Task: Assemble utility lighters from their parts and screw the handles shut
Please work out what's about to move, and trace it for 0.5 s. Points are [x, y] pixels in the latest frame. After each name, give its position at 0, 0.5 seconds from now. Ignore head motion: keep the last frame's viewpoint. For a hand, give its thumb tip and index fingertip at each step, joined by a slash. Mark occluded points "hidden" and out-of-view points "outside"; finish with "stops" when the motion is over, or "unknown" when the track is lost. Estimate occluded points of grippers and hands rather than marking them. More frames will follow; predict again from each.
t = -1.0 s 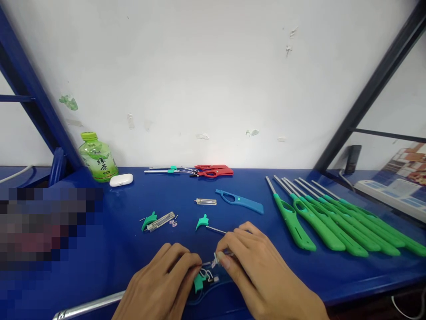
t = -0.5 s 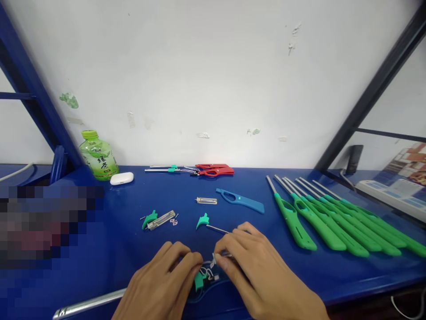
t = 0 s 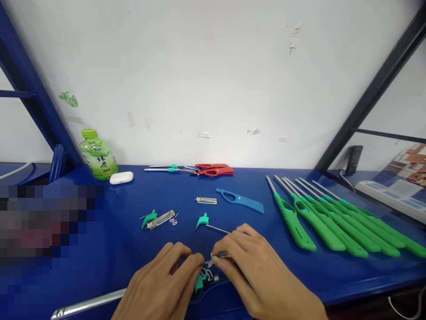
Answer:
left hand: [190, 266]/[202, 263] [190, 268]/[201, 272]

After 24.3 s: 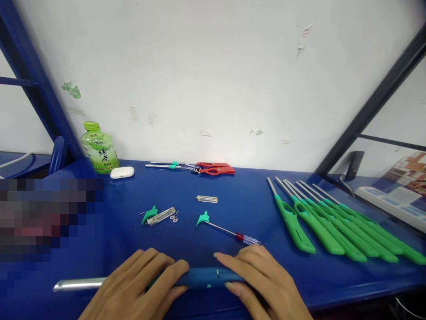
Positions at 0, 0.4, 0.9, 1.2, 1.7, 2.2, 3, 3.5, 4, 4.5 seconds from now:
blue utility lighter with metal tube: [186, 277] [182, 266] [184, 266] [181, 267] [179, 272] [180, 271] [177, 271] [179, 270] stops
blue handle cover half: [205, 280] [204, 265] [203, 265] [199, 263] hidden hidden hidden hidden hidden hidden
screwdriver with red and purple handle: [238, 236] [238, 236] [241, 237] [248, 234] [293, 197] [204, 192] [188, 198] [217, 201] [218, 239] [218, 238]
left hand: [176, 285]/[186, 263] [164, 266]/[174, 248] [178, 281]/[190, 255] [160, 269]/[187, 250] [185, 284]/[184, 253] [181, 281]/[185, 251] [181, 281]/[183, 253] [182, 280]/[185, 252] [180, 278]/[185, 252] [179, 281]/[187, 250]
right hand: [228, 281]/[214, 256] [248, 253]/[235, 244] [248, 240]/[241, 236] [255, 239]/[249, 235] [293, 197]/[284, 202] [198, 200]/[197, 203] [181, 209]/[184, 211] [204, 223]/[204, 210] [211, 260]/[208, 246] [210, 262]/[211, 245]

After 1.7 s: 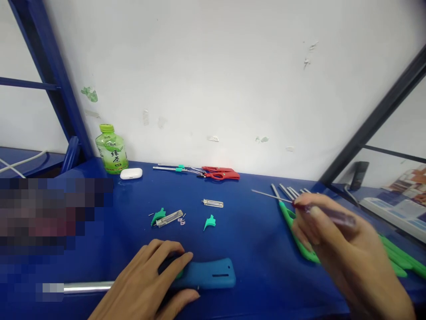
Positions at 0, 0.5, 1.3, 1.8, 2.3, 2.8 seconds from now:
screwdriver with red and purple handle: [303, 205] [212, 196] [196, 202] [227, 206] [227, 243] [227, 243]
right hand: [303, 205]/[293, 210] [207, 204]/[205, 207] [189, 212]/[192, 214] [214, 227]/[214, 214] [220, 264]/[217, 250] [220, 266]/[220, 250]

